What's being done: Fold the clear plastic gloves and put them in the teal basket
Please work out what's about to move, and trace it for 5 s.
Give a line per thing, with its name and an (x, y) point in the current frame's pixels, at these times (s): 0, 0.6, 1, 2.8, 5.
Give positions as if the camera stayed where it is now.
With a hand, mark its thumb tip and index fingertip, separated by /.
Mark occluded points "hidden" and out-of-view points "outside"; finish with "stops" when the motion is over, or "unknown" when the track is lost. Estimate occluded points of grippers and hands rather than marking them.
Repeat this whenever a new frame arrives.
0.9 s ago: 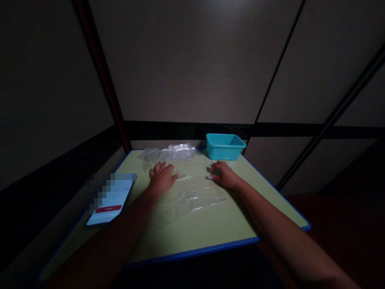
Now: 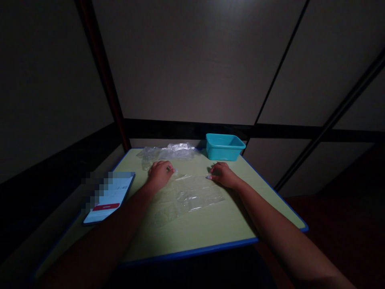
left hand: (173, 170)/(172, 171) (178, 176)/(177, 178) (180, 173)/(179, 180) (188, 184)/(187, 165) (167, 157)/(182, 169)
right hand: (209, 178)/(211, 173) (209, 178)/(210, 170) (209, 176)/(210, 171) (211, 169)/(208, 164) unknown

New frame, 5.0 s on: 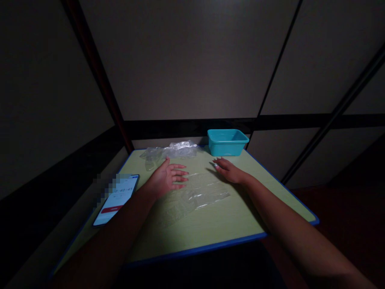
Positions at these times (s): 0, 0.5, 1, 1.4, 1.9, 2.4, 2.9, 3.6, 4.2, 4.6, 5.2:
clear plastic glove: (191, 193) (190, 193) (191, 193) (190, 193) (192, 192) (192, 191) (192, 182) (195, 182) (195, 179) (194, 178) (198, 181)
left hand: (169, 157)/(185, 168) (175, 160)/(187, 173) (177, 160)/(184, 172) (195, 194)/(190, 171) (200, 205)/(194, 178) (190, 182)/(187, 170) (208, 217)/(213, 209) (208, 220)/(215, 202) (207, 200)/(212, 196) (202, 198)/(207, 191) (189, 196)/(199, 185)

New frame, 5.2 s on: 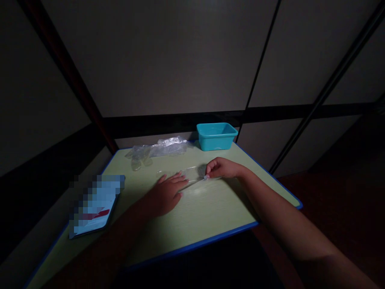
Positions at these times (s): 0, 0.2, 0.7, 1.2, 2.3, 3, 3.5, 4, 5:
left hand: (179, 194)/(190, 182) (177, 189)/(185, 185) (169, 175)/(169, 178) (173, 171)/(172, 174) (172, 171)/(173, 170) (170, 167)/(171, 170) stops
right hand: (207, 179)/(209, 179) (206, 176)/(209, 176) (204, 170)/(208, 171) (205, 166)/(212, 169) (213, 166)/(214, 166) (209, 161)/(211, 163) (208, 167)/(211, 167) (210, 170)/(211, 168) (212, 165)/(211, 165)

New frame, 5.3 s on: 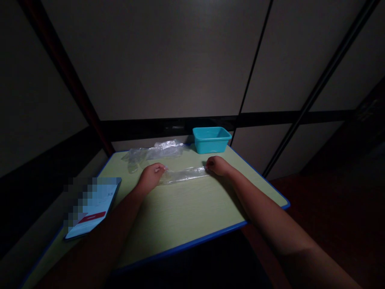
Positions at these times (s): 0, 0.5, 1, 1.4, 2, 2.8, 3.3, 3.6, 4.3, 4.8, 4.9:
left hand: (166, 169)/(167, 171) (163, 170)/(164, 168) (165, 172)/(165, 168) (159, 170)/(161, 170) (163, 172)/(167, 174) (169, 172)/(167, 172) (169, 173)/(167, 172) (169, 173)/(167, 173) (181, 176)/(179, 168) (203, 185)/(202, 171) (207, 185)/(202, 171)
right hand: (207, 168)/(207, 168) (206, 166)/(207, 167) (208, 165)/(208, 166) (208, 166)/(207, 165) (210, 168)/(204, 168) (208, 168)/(205, 168) (210, 166)/(211, 166) (203, 161)/(204, 160) (193, 172)/(192, 161) (195, 166)/(193, 161) (195, 166)/(194, 160)

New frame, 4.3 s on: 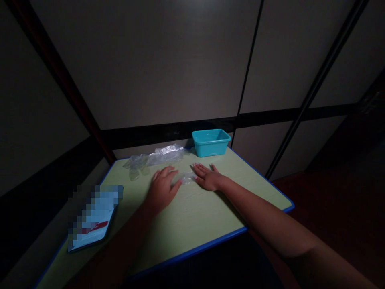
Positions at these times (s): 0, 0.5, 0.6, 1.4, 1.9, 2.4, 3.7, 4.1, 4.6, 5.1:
left hand: (182, 180)/(180, 172) (204, 189)/(202, 174) (209, 189)/(202, 174) (172, 181)/(168, 175) (168, 188)/(165, 185) (166, 184)/(165, 184) (165, 187)/(163, 187) (161, 185)/(160, 186) (163, 187)/(160, 188) (160, 184)/(158, 185)

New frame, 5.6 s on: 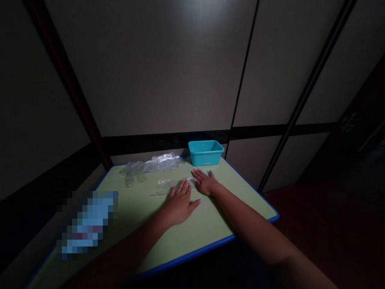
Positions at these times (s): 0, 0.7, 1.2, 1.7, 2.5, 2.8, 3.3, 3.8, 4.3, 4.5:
left hand: (200, 199)/(194, 182) (203, 179)/(191, 174) (179, 187)/(167, 179) (181, 189)/(179, 178) (167, 188)/(167, 179) (168, 188)/(166, 178) (165, 193)/(162, 182) (172, 196)/(173, 183) stops
right hand: (194, 178)/(192, 171) (195, 183)/(190, 172) (195, 180)/(191, 171) (194, 180)/(192, 171) (170, 185)/(173, 174) (187, 181)/(188, 172) (199, 176)/(199, 168) (198, 179)/(203, 173) (198, 179)/(202, 177) (197, 178)/(202, 177)

